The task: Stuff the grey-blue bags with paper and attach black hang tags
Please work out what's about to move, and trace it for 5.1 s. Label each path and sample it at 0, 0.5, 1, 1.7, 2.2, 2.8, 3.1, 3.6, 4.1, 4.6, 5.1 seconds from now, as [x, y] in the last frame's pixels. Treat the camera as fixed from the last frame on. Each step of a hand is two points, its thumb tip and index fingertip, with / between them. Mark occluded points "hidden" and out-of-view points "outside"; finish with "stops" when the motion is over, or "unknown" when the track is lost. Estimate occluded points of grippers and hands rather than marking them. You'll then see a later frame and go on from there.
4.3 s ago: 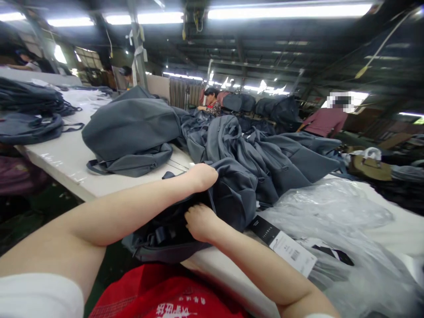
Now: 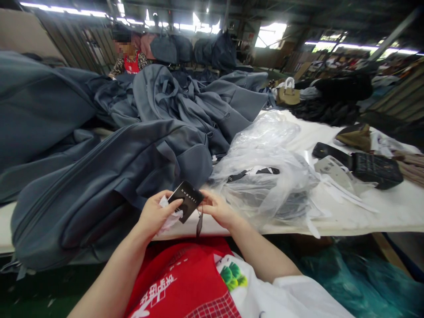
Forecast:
black and white hang tag set: [187, 201] [183, 203] [196, 227] [194, 215] [192, 216] [190, 218] [185, 219] [185, 220] [179, 220] [183, 221] [176, 216]
crumpled white cloth: [169, 216] [160, 218] [175, 244] [168, 236] [172, 232] [171, 234] [161, 243] [163, 243] [164, 238] [165, 234] [157, 235]
left hand: [183, 200]/[178, 201] [175, 198]/[170, 202] [190, 220]/[189, 220] [185, 215]/[181, 223] [185, 218]/[182, 223] [182, 220]/[180, 224] [178, 220]/[173, 229] [178, 218]/[177, 224] unknown
right hand: [196, 210]/[190, 198] [205, 208]/[202, 205] [200, 192]/[196, 201] [213, 188]/[210, 197] [199, 197]/[201, 196] [197, 194]/[194, 196] [211, 174]/[209, 182] [191, 194]/[193, 204] [190, 214]/[194, 210] [196, 200]/[200, 199] [200, 196]/[195, 193]

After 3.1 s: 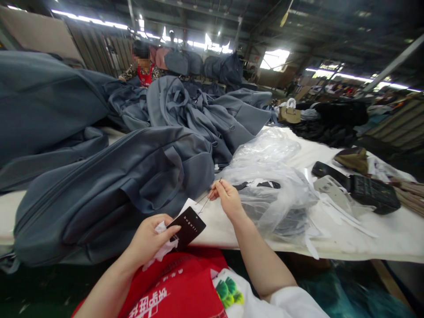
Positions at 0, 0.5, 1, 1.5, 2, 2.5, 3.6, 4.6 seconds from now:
black and white hang tag set: [187, 225] [186, 226] [181, 226] [184, 227] [177, 221] [176, 225] [123, 271] hidden
crumpled white cloth: [161, 247] [162, 247] [163, 243] [164, 239] [156, 239] [166, 228] [118, 287] [108, 217]
right hand: [215, 182]/[212, 190] [195, 200]/[196, 210] [193, 221]/[196, 217] [199, 207]/[202, 206] [203, 203]/[198, 200] [181, 222]/[189, 225] [139, 214]/[138, 228] [113, 201]/[100, 185]

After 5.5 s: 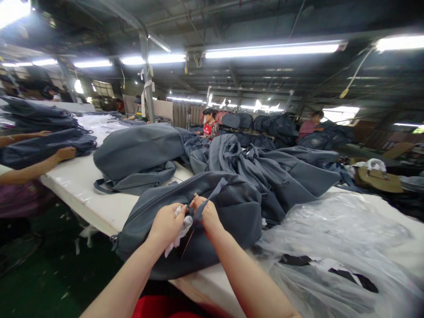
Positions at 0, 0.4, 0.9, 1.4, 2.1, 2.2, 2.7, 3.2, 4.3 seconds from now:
black and white hang tag set: [187, 240] [189, 233] [192, 227] [189, 233] [188, 236] [187, 233] [194, 233] [187, 241] [202, 235]
crumpled white cloth: [180, 230] [180, 221] [177, 227] [174, 232] [174, 234] [175, 232] [177, 235] [174, 242] [176, 251]
left hand: [184, 208]/[187, 216] [182, 206]/[183, 207] [189, 210]/[191, 210] [179, 208]/[184, 211] [182, 209]/[186, 209] [182, 207]/[186, 208] [179, 210]/[186, 207] [186, 211]/[189, 216] [185, 217]/[193, 213]
right hand: [195, 194]/[192, 206] [211, 188]/[198, 199] [202, 184]/[193, 190] [215, 186]/[205, 196] [192, 224]/[200, 234] [194, 238]/[199, 243] [213, 237]/[207, 233] [205, 237]/[200, 210] [212, 228]/[210, 211]

